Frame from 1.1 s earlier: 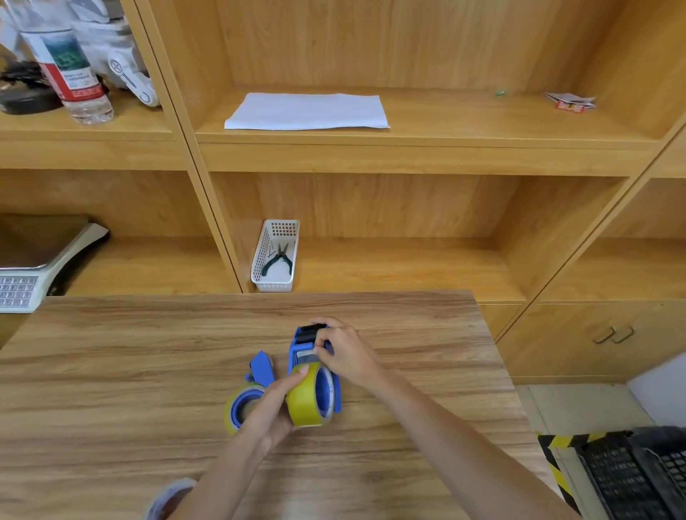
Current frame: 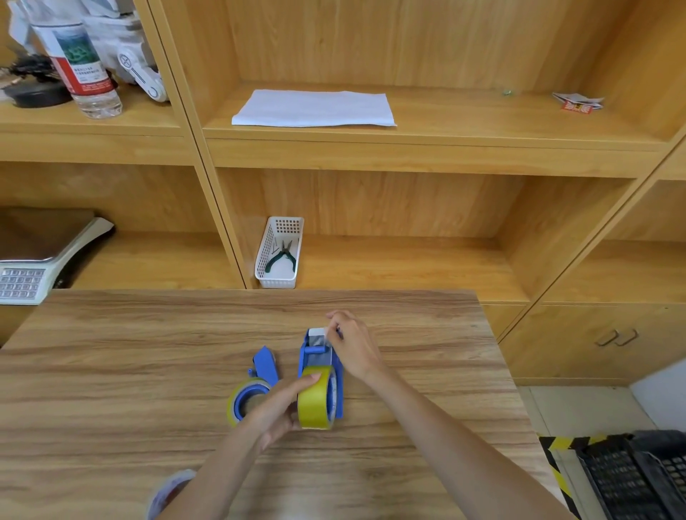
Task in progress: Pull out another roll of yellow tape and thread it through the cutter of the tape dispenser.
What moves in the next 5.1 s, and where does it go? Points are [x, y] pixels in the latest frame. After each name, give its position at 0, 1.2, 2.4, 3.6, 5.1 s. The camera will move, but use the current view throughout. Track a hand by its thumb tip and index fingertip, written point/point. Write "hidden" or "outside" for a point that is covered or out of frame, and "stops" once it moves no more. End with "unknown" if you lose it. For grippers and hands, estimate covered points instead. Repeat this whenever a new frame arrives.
blue tape dispenser with yellow tape roll: [319, 384] [324, 389] [324, 387] [322, 363] [324, 395]
left hand: [328, 377]/[326, 381] [328, 373]/[328, 382] [325, 379]/[331, 381] [308, 344]/[327, 355] [307, 387]/[309, 373]
right hand: [331, 327]/[330, 338] [341, 317]/[338, 327] [355, 323]/[350, 330] [321, 343]/[327, 326] [323, 384]/[333, 364]

